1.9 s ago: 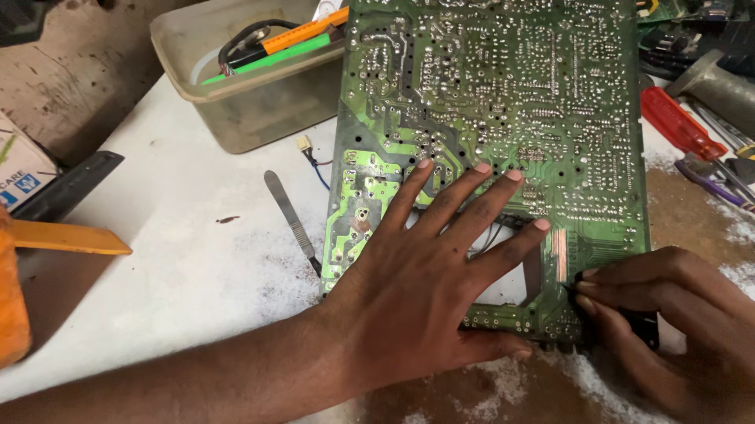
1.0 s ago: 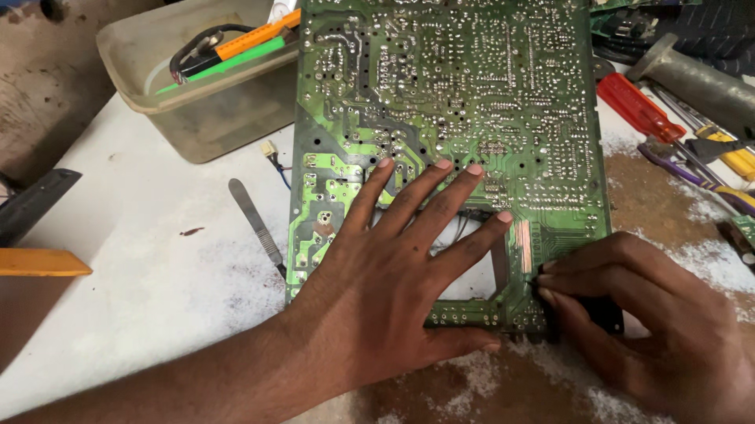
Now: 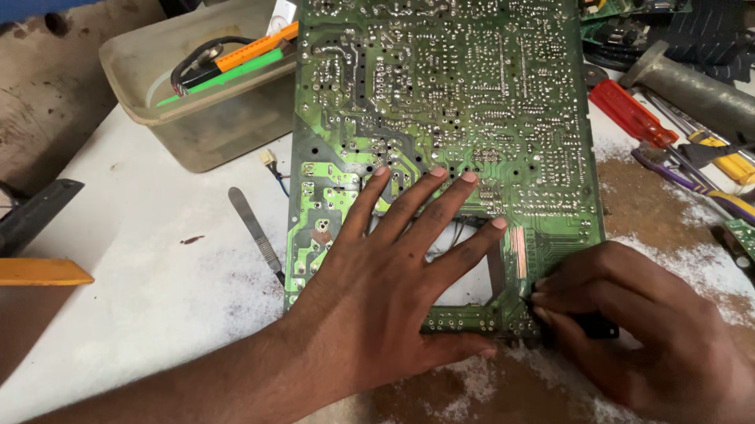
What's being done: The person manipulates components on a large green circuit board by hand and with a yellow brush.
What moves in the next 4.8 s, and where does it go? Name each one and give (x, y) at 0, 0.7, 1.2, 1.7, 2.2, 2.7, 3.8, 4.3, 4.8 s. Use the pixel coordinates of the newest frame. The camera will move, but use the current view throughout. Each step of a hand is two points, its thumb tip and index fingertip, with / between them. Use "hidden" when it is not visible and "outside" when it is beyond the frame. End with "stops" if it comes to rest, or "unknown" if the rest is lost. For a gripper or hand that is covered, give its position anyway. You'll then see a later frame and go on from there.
small metal scraping blade: (527, 298) (532, 288) (534, 296) (532, 298) (529, 290) (528, 292) (524, 289) (526, 286) (530, 274)
right hand: (549, 326)/(546, 300) (552, 319)/(555, 294) (559, 330)/(551, 300) (554, 327)/(550, 301) (542, 317)/(549, 296) (548, 319)/(549, 294) (537, 301)/(547, 288) (542, 301)/(548, 288) (548, 300)/(549, 275)

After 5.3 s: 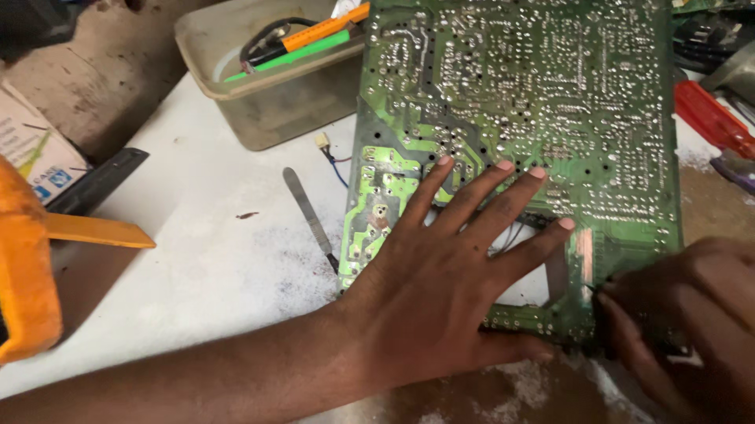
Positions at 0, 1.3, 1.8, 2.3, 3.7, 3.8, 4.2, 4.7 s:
small metal scraping blade: (592, 289) (587, 302) (587, 294) (583, 286) (656, 330) (646, 337) (652, 318) (627, 307)
left hand: (547, 357)/(556, 223) (546, 357)/(558, 223) (548, 357)/(559, 225) (544, 356)/(558, 223) (537, 362)/(560, 232) (538, 366)/(574, 233) (538, 356)/(564, 226) (533, 355)/(530, 249)
right hand: (600, 317)/(611, 302) (593, 332)/(602, 321) (603, 321)/(614, 319) (602, 310)/(614, 306) (636, 347)/(649, 307) (648, 336)/(646, 319) (652, 336)/(667, 317) (644, 328)/(652, 310)

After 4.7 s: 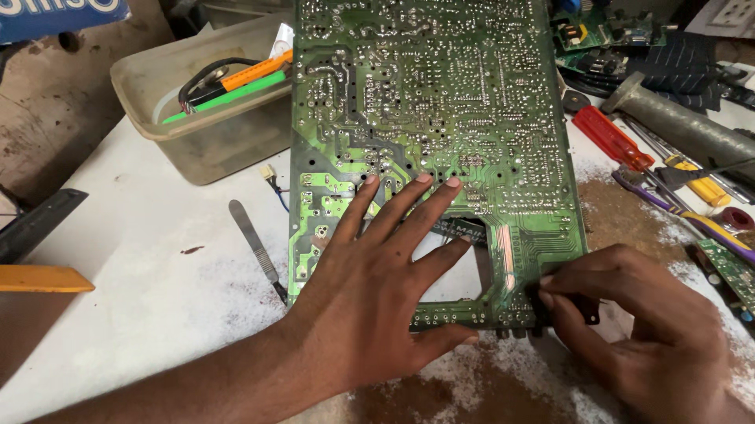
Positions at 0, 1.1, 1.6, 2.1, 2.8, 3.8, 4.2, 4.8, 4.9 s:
small metal scraping blade: (537, 287) (517, 285) (520, 290) (521, 276) (521, 276) (523, 285) (519, 290) (517, 297) (514, 296)
left hand: (462, 339)/(451, 247) (465, 339)/(446, 256) (471, 335)/(444, 256) (473, 335)/(447, 256) (480, 330)/(452, 252) (476, 325)/(453, 251) (485, 336)/(449, 192) (472, 338)/(436, 188) (470, 343)/(444, 188)
right hand: (552, 303)/(555, 286) (538, 307)/(535, 277) (540, 313)/(537, 288) (536, 291)/(538, 285) (529, 296)/(536, 282) (535, 307)/(542, 287) (533, 312)/(536, 295) (542, 312)/(529, 298) (542, 310)/(526, 297)

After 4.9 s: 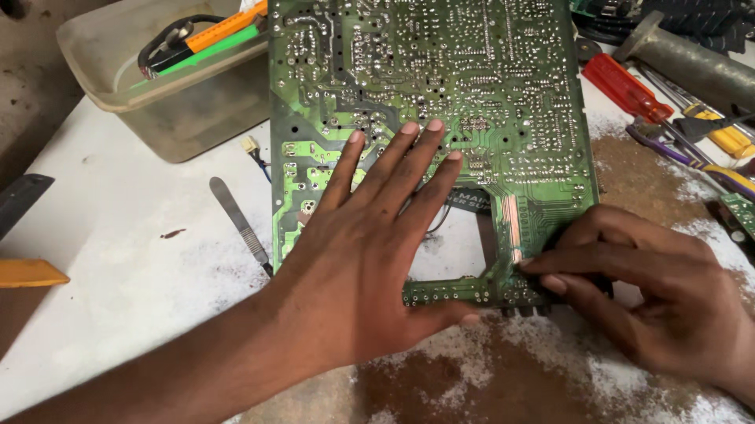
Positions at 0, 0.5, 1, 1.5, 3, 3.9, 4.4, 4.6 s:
small metal scraping blade: (523, 272) (531, 266) (526, 264) (531, 272) (522, 280) (527, 270) (524, 281) (518, 287)
left hand: (477, 327)/(445, 156) (438, 340)/(452, 170) (434, 344)/(450, 175) (436, 342)/(453, 175) (447, 330)/(445, 168) stops
right hand: (553, 287)/(536, 273) (563, 290)/(550, 260) (554, 290)/(543, 263) (562, 299)/(545, 266) (529, 304)/(537, 289) (535, 298)/(536, 283) (528, 308)/(531, 299) (530, 313)/(533, 298)

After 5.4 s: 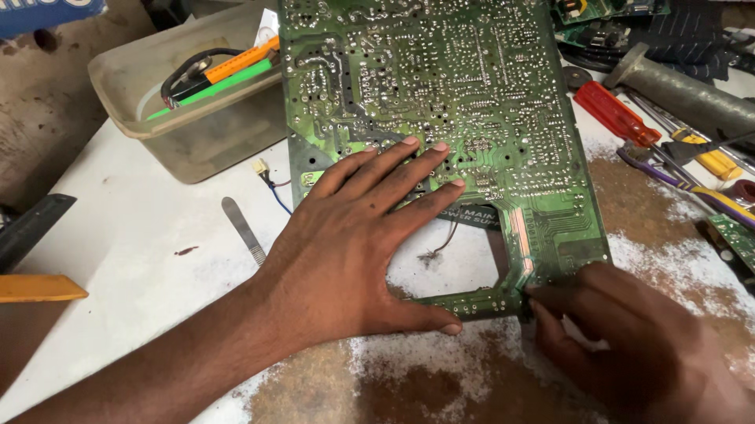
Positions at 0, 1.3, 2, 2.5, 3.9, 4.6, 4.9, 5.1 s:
small metal scraping blade: (525, 293) (524, 294) (527, 279) (525, 276) (525, 290) (529, 279) (529, 280) (526, 291)
right hand: (535, 320)/(535, 305) (533, 319)/(529, 299) (536, 304)/(533, 284) (543, 310)/(542, 290) (535, 325)/(528, 309) (549, 312)/(546, 289) (547, 312)/(544, 301) (536, 315)/(535, 303)

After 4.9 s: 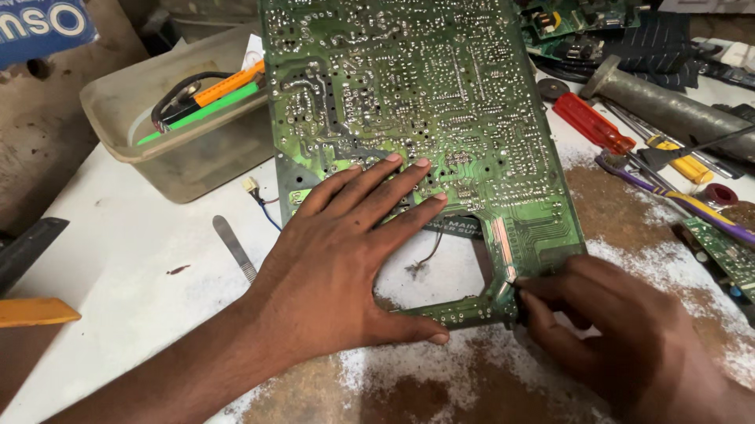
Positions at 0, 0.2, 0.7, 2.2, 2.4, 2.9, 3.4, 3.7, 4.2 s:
small metal scraping blade: (513, 285) (510, 295) (509, 301) (513, 291) (502, 306) (511, 300) (514, 284) (514, 294) (548, 271)
right hand: (531, 316)/(529, 305) (521, 319)/(520, 308) (520, 329)/(519, 317) (533, 325)/(524, 300) (519, 330)/(514, 305) (521, 319)/(516, 314) (535, 317)/(529, 294) (527, 320)/(526, 300) (561, 297)/(560, 277)

